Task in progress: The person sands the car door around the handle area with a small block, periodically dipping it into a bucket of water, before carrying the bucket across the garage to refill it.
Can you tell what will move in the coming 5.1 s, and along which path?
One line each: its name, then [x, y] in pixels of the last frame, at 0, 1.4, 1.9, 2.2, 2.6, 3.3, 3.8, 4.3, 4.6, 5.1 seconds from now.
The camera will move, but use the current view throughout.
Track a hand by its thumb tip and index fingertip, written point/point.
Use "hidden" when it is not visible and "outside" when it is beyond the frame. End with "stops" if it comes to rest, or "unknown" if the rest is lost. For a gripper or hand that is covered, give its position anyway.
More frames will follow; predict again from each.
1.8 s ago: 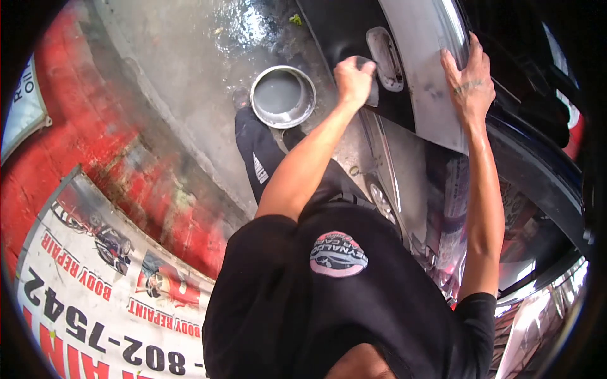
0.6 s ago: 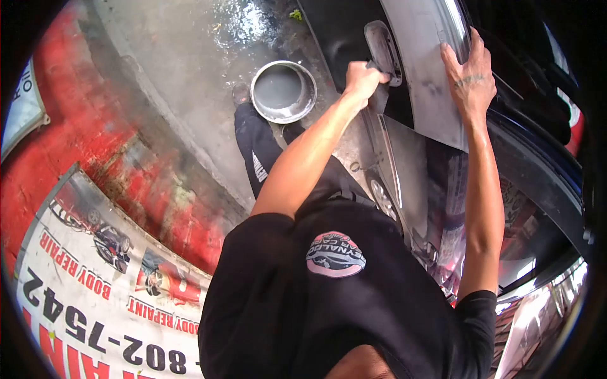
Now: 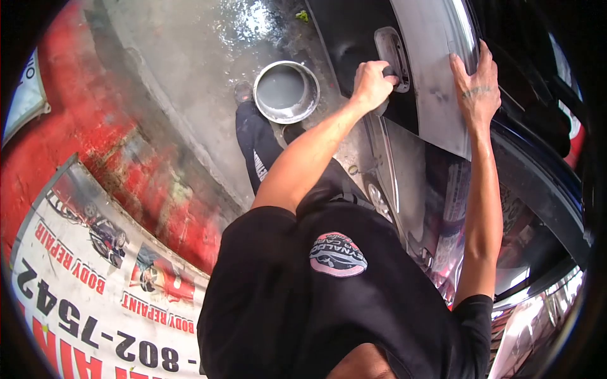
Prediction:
dark gray sandpaper: [387, 85] [393, 96] [389, 101] [376, 92] [382, 99] [384, 100] [378, 97] [382, 75] stops
left hand: [394, 80]/[387, 73] [404, 81]/[400, 85] [398, 86]/[401, 88] [386, 77]/[387, 77] [392, 85]/[393, 89] [395, 87]/[396, 90] [387, 85]/[387, 85] [384, 77]/[382, 72] [385, 76]/[381, 74] [376, 59]/[369, 59]
right hand: [454, 54]/[481, 41] [451, 50]/[481, 41] [448, 52]/[479, 44] [447, 50]/[478, 42] [442, 49]/[476, 44] [444, 51]/[476, 43] [447, 51]/[477, 42] stops

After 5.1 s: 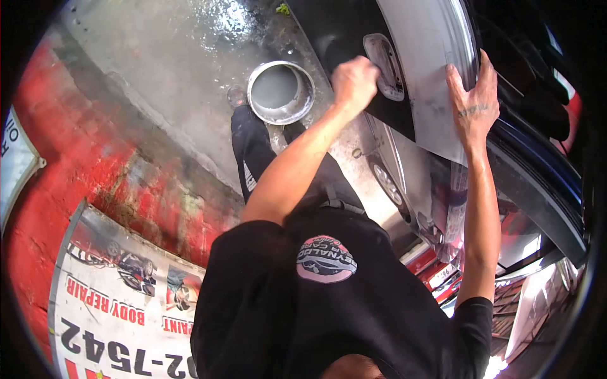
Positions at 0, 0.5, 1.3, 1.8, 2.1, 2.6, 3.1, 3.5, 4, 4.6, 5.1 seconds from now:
dark gray sandpaper: [381, 82] [379, 82] [370, 82] [380, 80] [385, 83] [386, 78] [371, 81] [387, 101] [390, 107] [385, 103] [385, 103]
left hand: [372, 67]/[365, 67] [385, 86]/[379, 80] [378, 69]/[370, 66] [387, 87]/[381, 77] [393, 87]/[389, 79] [391, 84]/[386, 75] [380, 66]/[374, 58] [387, 86]/[386, 83] [388, 89]/[386, 92] [392, 88]/[385, 80] [393, 87]/[393, 84]

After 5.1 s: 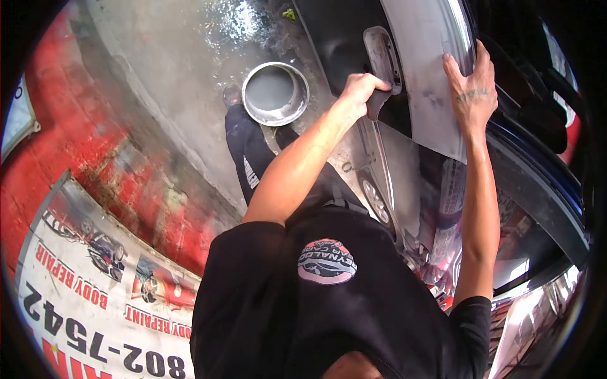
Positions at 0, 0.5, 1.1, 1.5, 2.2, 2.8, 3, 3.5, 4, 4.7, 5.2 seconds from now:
dark gray sandpaper: [377, 100] [379, 100] [377, 92] [370, 77] [380, 99] [367, 75] [377, 95] [377, 55] [392, 63] [393, 64] [393, 57]
left hand: [385, 84]/[386, 82] [388, 84]/[387, 80] [387, 76]/[374, 65] [378, 60]/[369, 56] [390, 84]/[378, 68] [373, 60]/[365, 54] [385, 78]/[376, 69] [382, 37]/[377, 37] [391, 43]/[387, 47] [391, 40]/[388, 45] [394, 45]/[389, 45]

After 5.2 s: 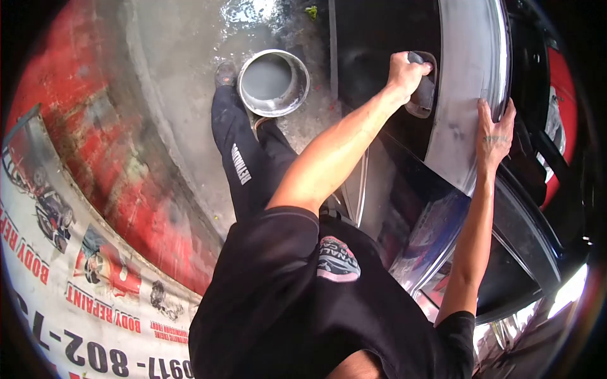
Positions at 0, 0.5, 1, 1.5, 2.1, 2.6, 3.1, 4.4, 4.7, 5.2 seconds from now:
dark gray sandpaper: [423, 83] [407, 124] [414, 109] [417, 79] [405, 99] [399, 112] [398, 101] [406, 79] [408, 75] [407, 72]
left hand: [429, 73]/[424, 71] [418, 102]/[413, 96] [420, 85]/[413, 81] [423, 63]/[416, 62] [413, 82]/[403, 76] [409, 94]/[400, 88] [413, 80]/[403, 75] [414, 61]/[402, 60] [423, 53]/[411, 50] [415, 63]/[404, 60]

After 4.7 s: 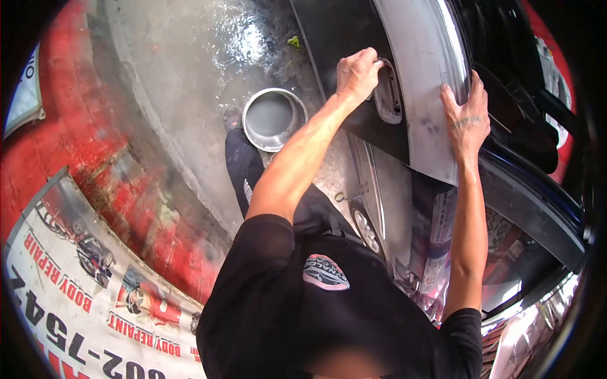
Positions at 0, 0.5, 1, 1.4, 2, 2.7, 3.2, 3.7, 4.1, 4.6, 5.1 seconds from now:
dark gray sandpaper: [372, 87] [373, 84] [371, 93] [376, 102] [375, 107] [379, 129] [380, 123] [376, 112] [388, 127] [387, 126] [372, 103]
left hand: [379, 61]/[367, 62] [377, 72]/[368, 72] [380, 80]/[369, 81] [387, 91]/[379, 87] [384, 87]/[372, 85] [386, 107]/[379, 105] [388, 105]/[379, 101] [383, 99]/[379, 92] [395, 113]/[395, 109] [388, 112]/[387, 108] [376, 91]/[369, 89]

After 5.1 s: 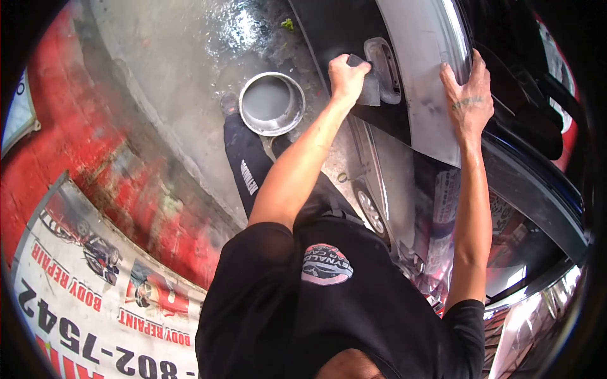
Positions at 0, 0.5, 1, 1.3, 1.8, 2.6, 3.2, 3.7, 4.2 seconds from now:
dark gray sandpaper: [368, 83] [376, 106] [378, 117] hidden hidden [296, 105] [302, 122] [276, 147] [256, 96]
left hand: [372, 71]/[364, 69] [381, 89]/[372, 83] [382, 120]/[378, 93] [356, 105]/[384, 79] [368, 119]/[387, 86] [273, 97]/[270, 83] [299, 111]/[308, 91] [275, 146]/[275, 130] [262, 104]/[263, 97]
right hand: [446, 65]/[475, 50] [445, 66]/[475, 51] [449, 65]/[478, 51] [450, 67]/[477, 52] [454, 68]/[479, 52] [347, 114]/[365, 73] [417, 120]/[423, 97] [468, 74]/[491, 60] [457, 63]/[484, 60]

